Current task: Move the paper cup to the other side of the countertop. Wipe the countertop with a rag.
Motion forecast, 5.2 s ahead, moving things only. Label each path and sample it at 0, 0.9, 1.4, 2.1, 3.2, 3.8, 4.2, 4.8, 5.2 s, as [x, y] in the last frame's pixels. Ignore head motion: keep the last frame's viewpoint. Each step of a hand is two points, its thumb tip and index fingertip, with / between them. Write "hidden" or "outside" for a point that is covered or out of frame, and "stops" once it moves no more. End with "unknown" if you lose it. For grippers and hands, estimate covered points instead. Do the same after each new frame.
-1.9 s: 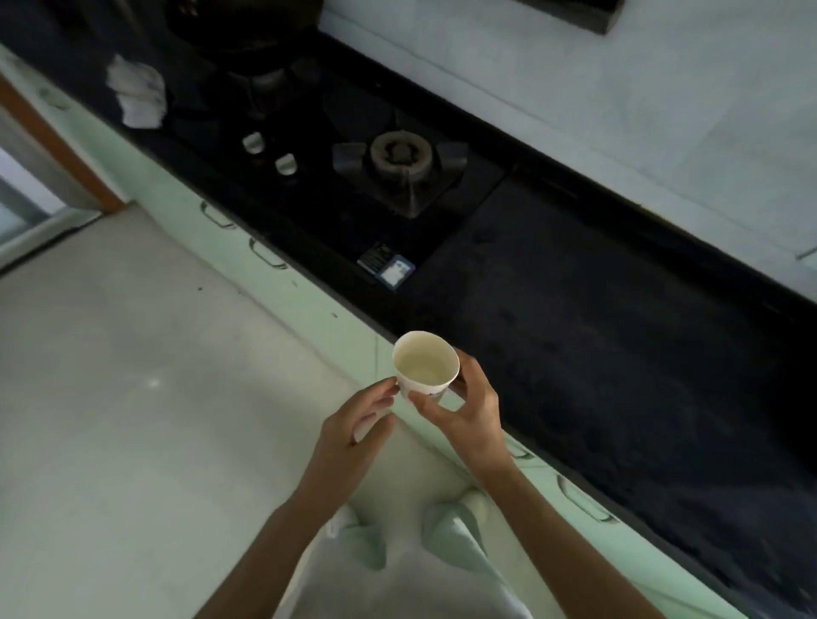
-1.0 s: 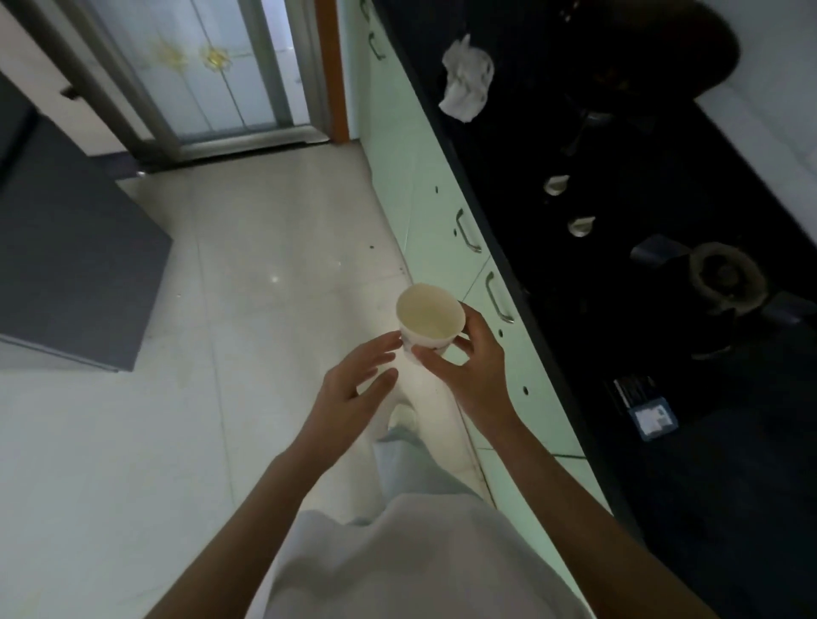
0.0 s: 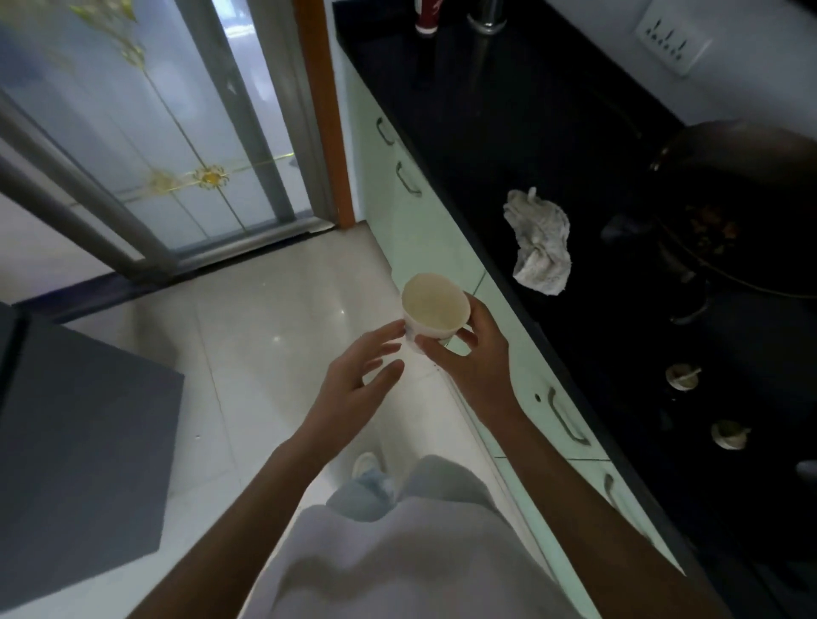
white paper cup: [434, 309] [404, 104] [412, 51] [482, 50] [522, 48] [519, 61] stops
left hand: [400, 358]/[406, 322] [378, 136]/[383, 111] [379, 69]/[393, 56] [446, 62]/[469, 50] [489, 56]/[510, 49] [487, 59]/[507, 56] [474, 47]/[494, 41] [441, 103]/[459, 101] [458, 125]/[482, 121]
right hand: [417, 338]/[443, 295] [391, 126]/[416, 102] [394, 64]/[427, 51] [463, 59]/[495, 56] [506, 48]/[535, 56] [499, 68]/[533, 71] [510, 63]/[529, 68] [460, 134]/[477, 145] [471, 165]/[490, 177]

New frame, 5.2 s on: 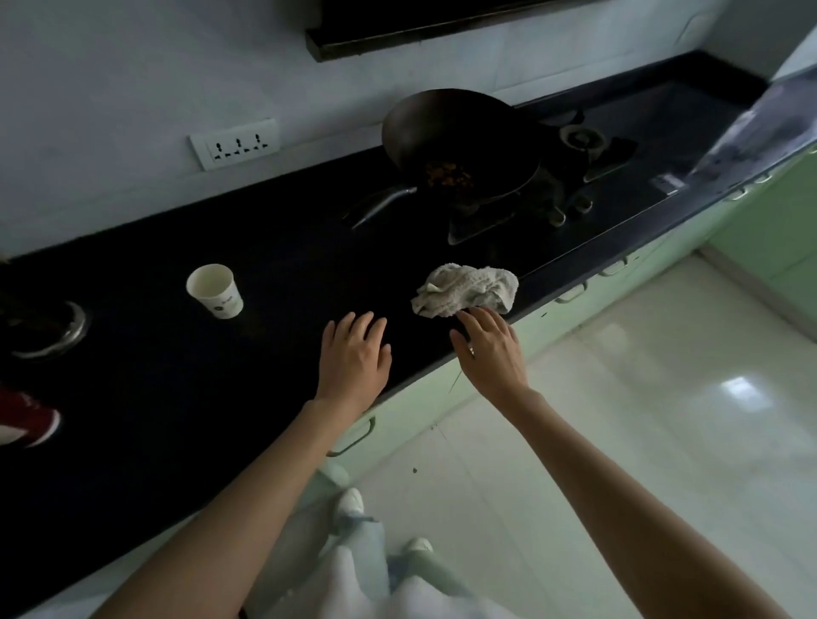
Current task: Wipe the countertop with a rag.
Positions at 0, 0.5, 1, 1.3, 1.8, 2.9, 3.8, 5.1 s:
off-white cloth rag: [466, 291] [462, 289] [456, 293] [456, 300] [527, 307] outside outside outside
left hand: [383, 349]/[376, 323] [407, 310]/[401, 288] [398, 311]/[391, 289] [398, 318]/[392, 295] [467, 306]/[464, 285] [784, 406]/[761, 392] outside [783, 143]/[775, 134]
right hand: [455, 332]/[462, 315] [457, 312]/[458, 279] [449, 305]/[441, 274] [444, 310]/[450, 280] [529, 303]/[549, 278] outside outside outside

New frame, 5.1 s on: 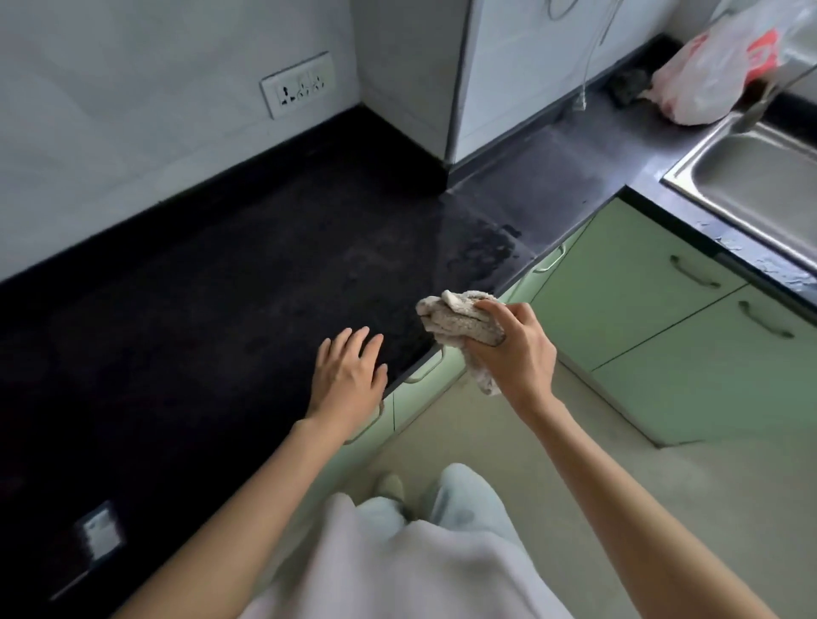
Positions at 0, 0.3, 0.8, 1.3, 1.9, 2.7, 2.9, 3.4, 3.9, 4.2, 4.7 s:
off-white cloth rag: [465, 328] [454, 273] [443, 251] [431, 259] [435, 266] [446, 236] [442, 285] [434, 268] [441, 286] [450, 242] [460, 215]
left hand: [377, 371]/[371, 344] [379, 343]/[369, 317] [394, 331]/[375, 311] [394, 334]/[376, 316] stops
right hand: [459, 340]/[478, 306] [452, 283]/[460, 248] [436, 255]/[431, 230] [419, 269]/[404, 241] [422, 273]/[412, 255] [434, 240]/[429, 224] [433, 293]/[424, 273] [431, 283]/[412, 264] [444, 301]/[421, 275] [454, 268]/[431, 227] [462, 228]/[444, 200]

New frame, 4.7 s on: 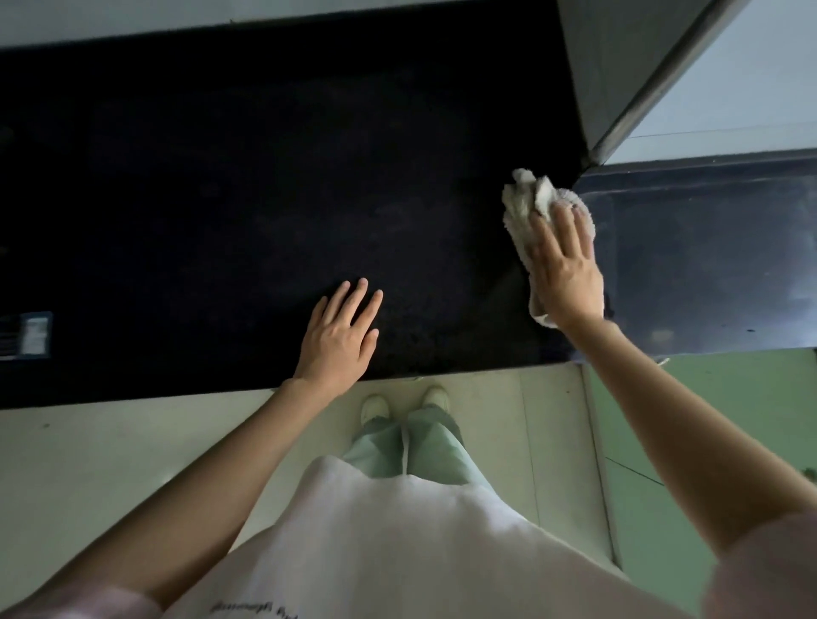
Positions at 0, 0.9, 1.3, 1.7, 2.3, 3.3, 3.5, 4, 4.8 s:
off-white cloth rag: [550, 243] [526, 266] [540, 308] [534, 289] [519, 241] [507, 142] [498, 218] [510, 140] [461, 92]
left hand: [372, 332]/[373, 300] [372, 333]/[372, 301] [372, 332]/[372, 302] [372, 334]/[372, 304] [372, 333]/[372, 303] [379, 295]/[374, 278] [394, 242]/[389, 214] [386, 213]/[377, 180] [384, 215]/[376, 191]
right hand: [541, 259]/[545, 211] [531, 281]/[520, 239] [537, 325]/[532, 291] [521, 299]/[519, 263] [503, 267]/[505, 207] [499, 159]/[495, 117] [494, 242]/[487, 184] [500, 169]/[502, 108] [457, 141]/[447, 54]

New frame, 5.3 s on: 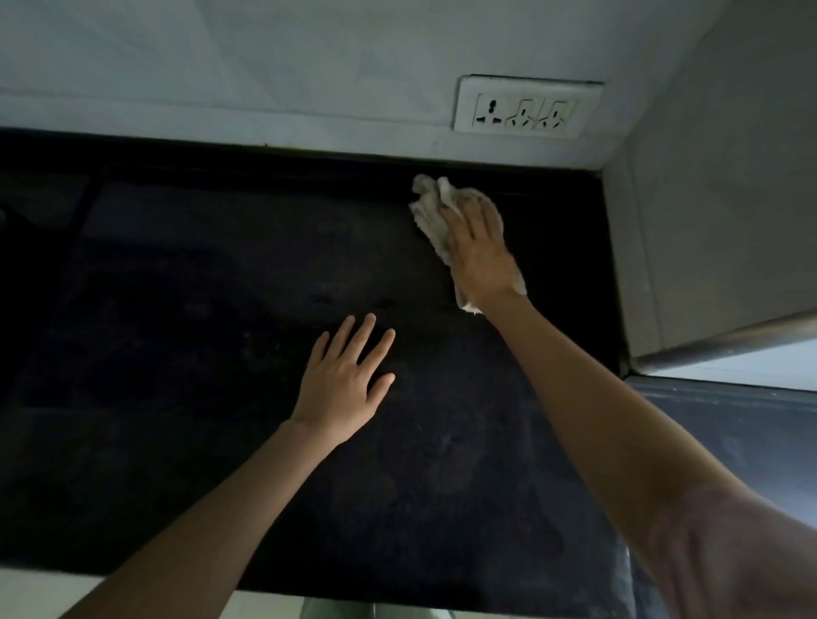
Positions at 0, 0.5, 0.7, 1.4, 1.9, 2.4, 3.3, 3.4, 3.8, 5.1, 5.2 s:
off-white cloth rag: [465, 239] [498, 312] [445, 321] [421, 230] [372, 289] [335, 327] [346, 304] [355, 375] [430, 279] [378, 457] [356, 495]
left hand: [389, 373]/[384, 338] [389, 371]/[385, 334] [389, 374]/[385, 332] [283, 385]/[276, 345] [261, 386]/[255, 352] [260, 387]/[260, 353] [262, 387]/[258, 351] [263, 387]/[259, 352] [263, 388]/[258, 348] stops
right hand: [454, 257]/[447, 205] [483, 346]/[483, 276] [444, 358]/[424, 293] [428, 259]/[395, 203] [376, 306]/[342, 255] [338, 336]/[301, 302] [348, 340]/[315, 277] [359, 411]/[326, 354] [426, 317]/[409, 254] [361, 465]/[359, 416] [350, 505]/[357, 451]

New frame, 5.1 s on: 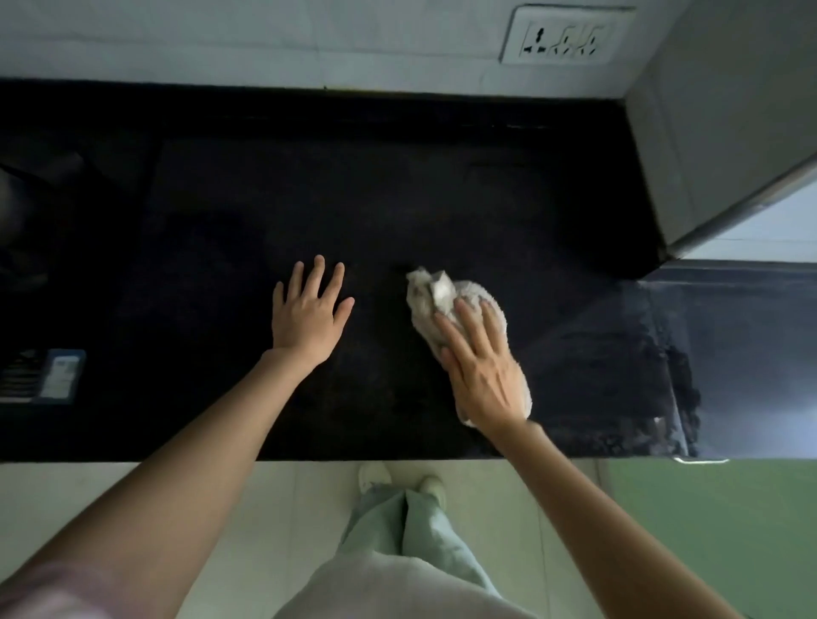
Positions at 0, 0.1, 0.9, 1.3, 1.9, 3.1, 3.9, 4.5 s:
off-white cloth rag: [465, 340] [452, 370] [449, 366] [458, 390] [450, 414] [377, 301] [321, 269] [307, 233]
left hand: [348, 298]/[336, 263] [349, 299]/[337, 264] [347, 299]/[334, 265] [347, 299]/[335, 265] [297, 416]/[285, 379] [299, 410]/[289, 371] [210, 358]/[199, 323] [205, 352]/[201, 323]
right hand: [448, 350]/[445, 306] [444, 381]/[450, 331] [430, 362]/[430, 330] [436, 393]/[434, 360] [430, 412]/[423, 378] [353, 292]/[365, 265] [297, 270]/[301, 242] [286, 236]/[285, 208]

